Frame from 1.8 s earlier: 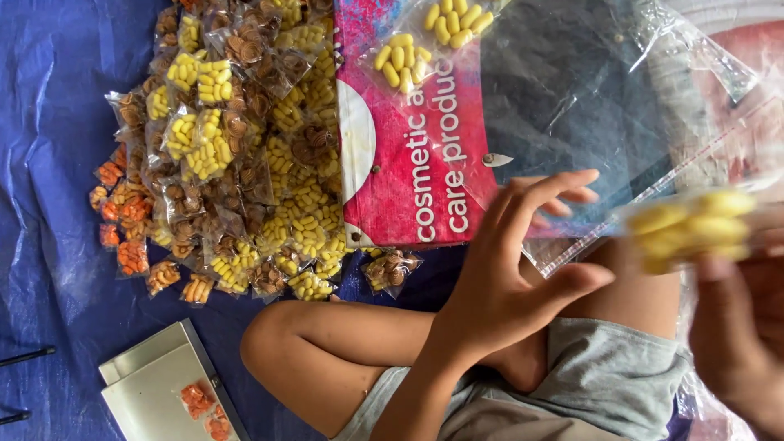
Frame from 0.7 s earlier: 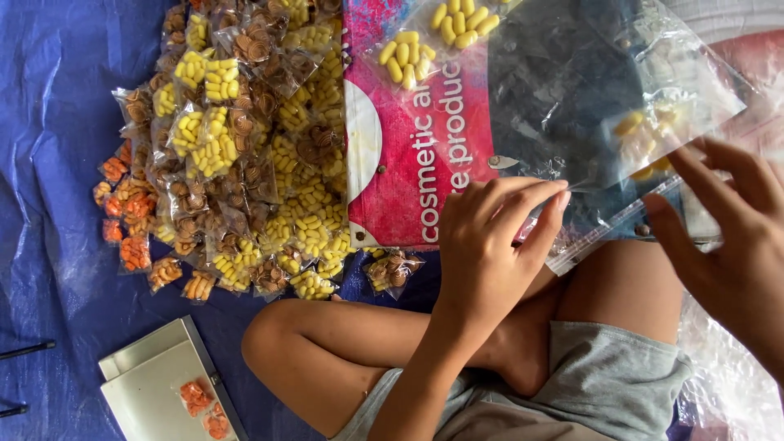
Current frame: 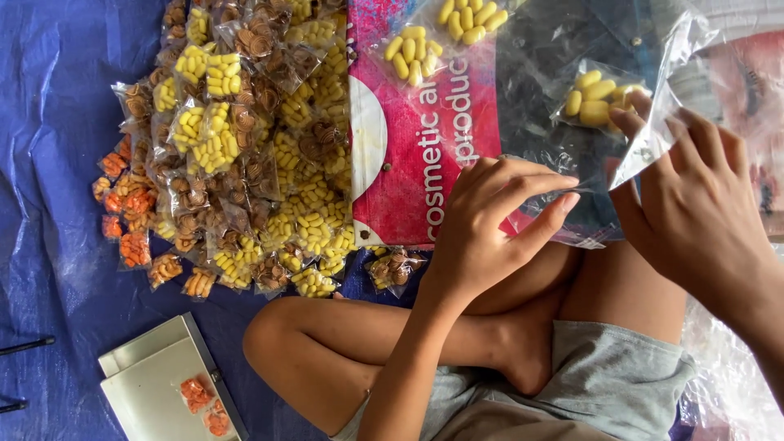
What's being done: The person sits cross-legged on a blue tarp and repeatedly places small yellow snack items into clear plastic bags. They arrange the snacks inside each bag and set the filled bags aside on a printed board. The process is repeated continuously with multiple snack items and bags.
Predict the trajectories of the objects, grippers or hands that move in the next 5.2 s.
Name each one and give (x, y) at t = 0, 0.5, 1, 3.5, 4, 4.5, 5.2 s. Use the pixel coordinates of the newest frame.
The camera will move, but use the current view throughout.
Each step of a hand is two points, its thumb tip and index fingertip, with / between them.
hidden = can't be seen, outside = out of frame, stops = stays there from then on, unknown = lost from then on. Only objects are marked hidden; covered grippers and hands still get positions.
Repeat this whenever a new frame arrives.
large clear plastic bag: (582, 98) (569, 90) (571, 91) (560, 91) (560, 92) (558, 86) (561, 93)
yellow snack packet: (600, 100) (590, 47) (567, 18) hidden hidden hidden hidden
left hand: (571, 200)/(573, 184) (564, 193)/(567, 176) (566, 195)/(568, 176) (562, 192)/(570, 177) (562, 192)/(570, 175) (545, 175)/(547, 169) (565, 176)/(533, 120)
right hand: (611, 174)/(617, 108) (571, 143)/(609, 58) (558, 103)/(567, 37) unknown

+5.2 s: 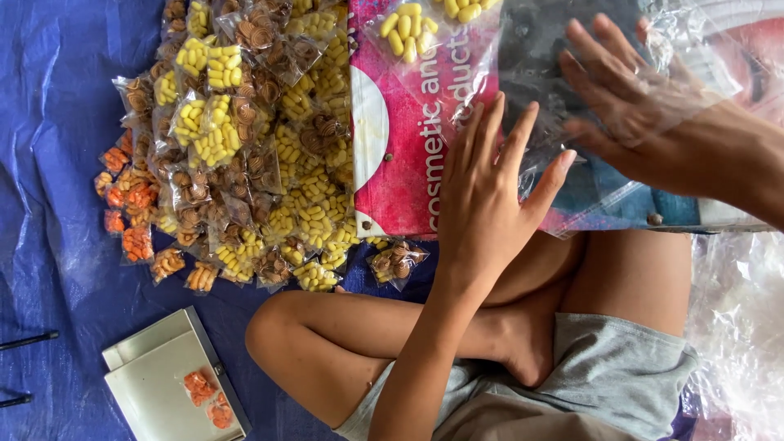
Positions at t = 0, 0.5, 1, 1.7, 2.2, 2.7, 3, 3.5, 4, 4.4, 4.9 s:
large clear plastic bag: (564, 80) (572, 91) (572, 91) (572, 91) (572, 91) (572, 91) (572, 91) (572, 91) (573, 94) (566, 88) (569, 85)
yellow snack packet: hidden hidden hidden (225, 140) (559, 197) (720, 197) (658, 154) (577, 141) (522, 128) (502, 111) (494, 110)
yellow snack packet: hidden hidden hidden (149, 114) (490, 160) (392, 82) (373, 86) (364, 86) stops
yellow snack packet: hidden hidden hidden (235, 176) (512, 250) (433, 165) (411, 162) (406, 162) stops
left hand: (568, 161)/(535, 105) (293, 143)/(276, 135) (238, 139)/(212, 116) (201, 162)/(169, 135) (493, 209)/(468, 163) (408, 123)/(380, 85) (381, 120)/(357, 85) (375, 121)/(356, 86) (373, 122)/(354, 88) (369, 122)/(348, 86) (372, 120)/(358, 90)
right hand: (577, 133)/(568, 55) (693, 271)/(660, 173) unknown

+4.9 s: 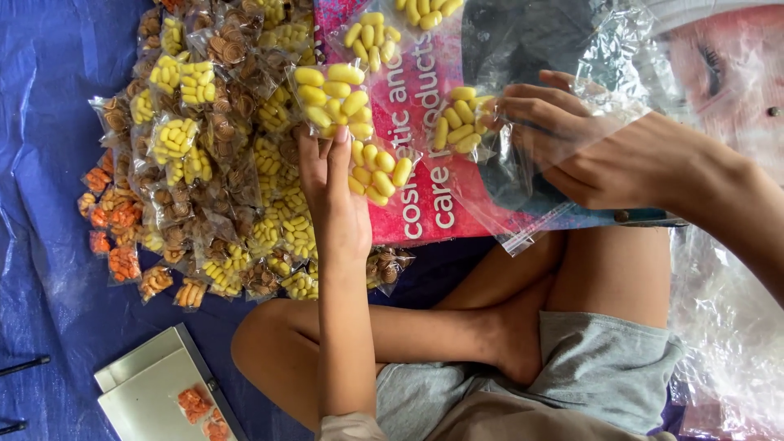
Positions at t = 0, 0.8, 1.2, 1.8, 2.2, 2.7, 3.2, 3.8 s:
large clear plastic bag: (539, 88) (531, 91) (531, 87) (522, 89) stops
yellow snack packet: (462, 120) (423, 94) (417, 73) (397, 71) (396, 71) (393, 75) stops
yellow snack packet: (332, 99) (329, 97) (329, 95) (329, 95) (330, 95) (332, 96) (346, 94) (465, 190)
yellow snack packet: (379, 172) (375, 170) (374, 168) (376, 170) (376, 170) (378, 169) (385, 173) (430, 240)
left hand: (342, 135)/(328, 105) (338, 135)/(323, 99) (338, 135)/(324, 100) (338, 134)/(324, 99) (339, 135)/(327, 103) (341, 134)/(328, 101) (354, 137)/(340, 100) (444, 216)/(450, 185)
right hand: (533, 167)/(499, 118) (481, 134)/(455, 104) (461, 124)/(448, 98) (455, 129)/(432, 79) (455, 125)/(429, 75) (458, 125)/(430, 71) (534, 186)/(516, 112) (501, 246)/(520, 159)

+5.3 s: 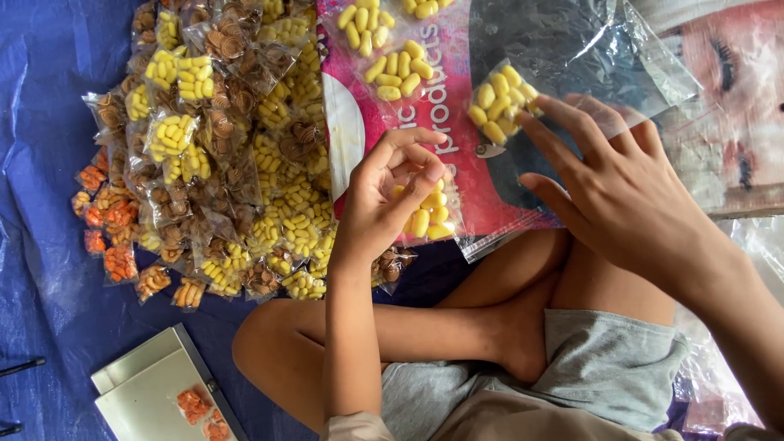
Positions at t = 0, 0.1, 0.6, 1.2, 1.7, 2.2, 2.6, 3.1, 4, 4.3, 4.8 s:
yellow snack packet: (503, 103) (496, 87) (471, 47) (455, 35) stops
yellow snack packet: (428, 211) (428, 211) (430, 209) (430, 208) (430, 207) (435, 180) (455, 197) (521, 208) (591, 151) (586, 144) (555, 76)
left hand: (439, 172)/(437, 149) (440, 172)/(437, 153) (445, 172)/(443, 151) (443, 173)/(444, 148) (444, 172)/(445, 147) (431, 180)/(429, 128) (448, 206)/(431, 146) (440, 204)/(444, 144) (464, 185)/(462, 129) (470, 187)/(466, 131) (470, 187)/(468, 133)
right hand: (528, 187)/(523, 117) (517, 174)/(514, 100) (486, 136)/(493, 58) (463, 121)/(470, 45) (467, 111)/(468, 36) (577, 221)/(561, 164) (474, 241)/(479, 168) (533, 246)/(544, 196) (604, 183)/(628, 135) (585, 193)/(602, 167) (547, 176)/(566, 103)

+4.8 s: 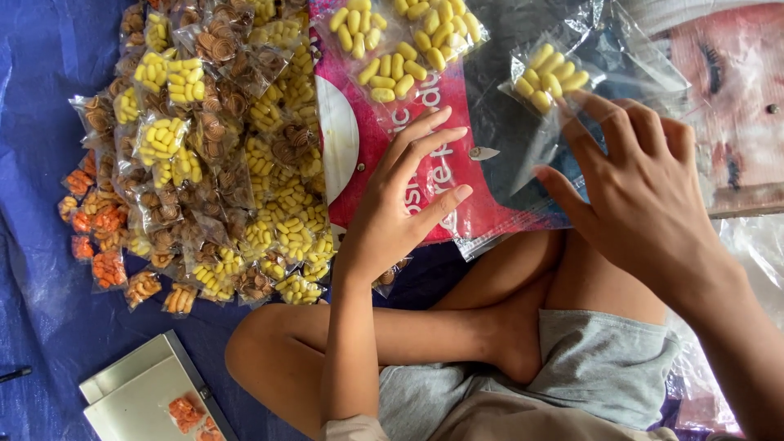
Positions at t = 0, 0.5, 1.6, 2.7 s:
yellow snack packet: (549, 77) (534, 38) (505, 8) hidden
right hand: (542, 176)/(560, 105) (505, 139)/(544, 56) (512, 78)/(507, 28) (489, 75)/(493, 8)

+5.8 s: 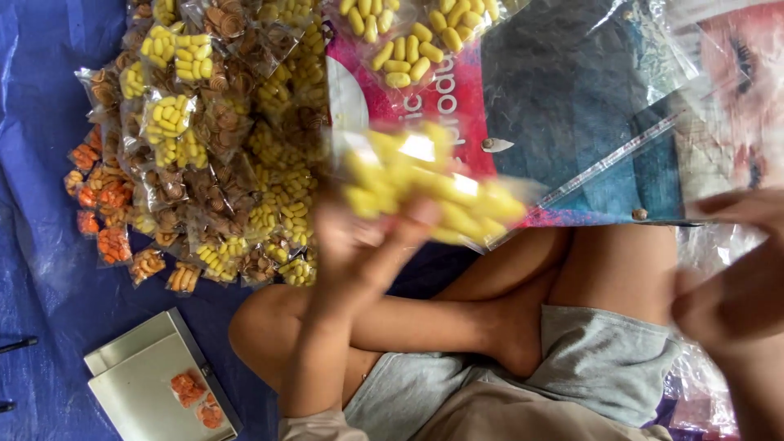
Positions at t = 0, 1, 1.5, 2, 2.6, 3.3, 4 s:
large clear plastic bag: (539, 80) (539, 80) (530, 88) stops
yellow snack packet: (466, 206) (592, 136) (587, 68) (587, 37) (580, 31) (573, 22) hidden
yellow snack packet: (386, 172) (389, 106) (396, 108) (402, 112) (402, 113) (405, 114) (409, 116)
left hand: (429, 205)/(417, 149) (400, 129)/(392, 98) (407, 131)/(408, 105) (411, 134)/(411, 106) (413, 135)/(415, 112) (417, 135)/(418, 116) (419, 138)/(416, 104)
right hand: (630, 296)/(664, 235) (588, 205)/(611, 132) (576, 163)/(607, 85) (542, 159)/(585, 58) (538, 145)/(561, 66) (525, 111)/(556, 26) (529, 87)/outside

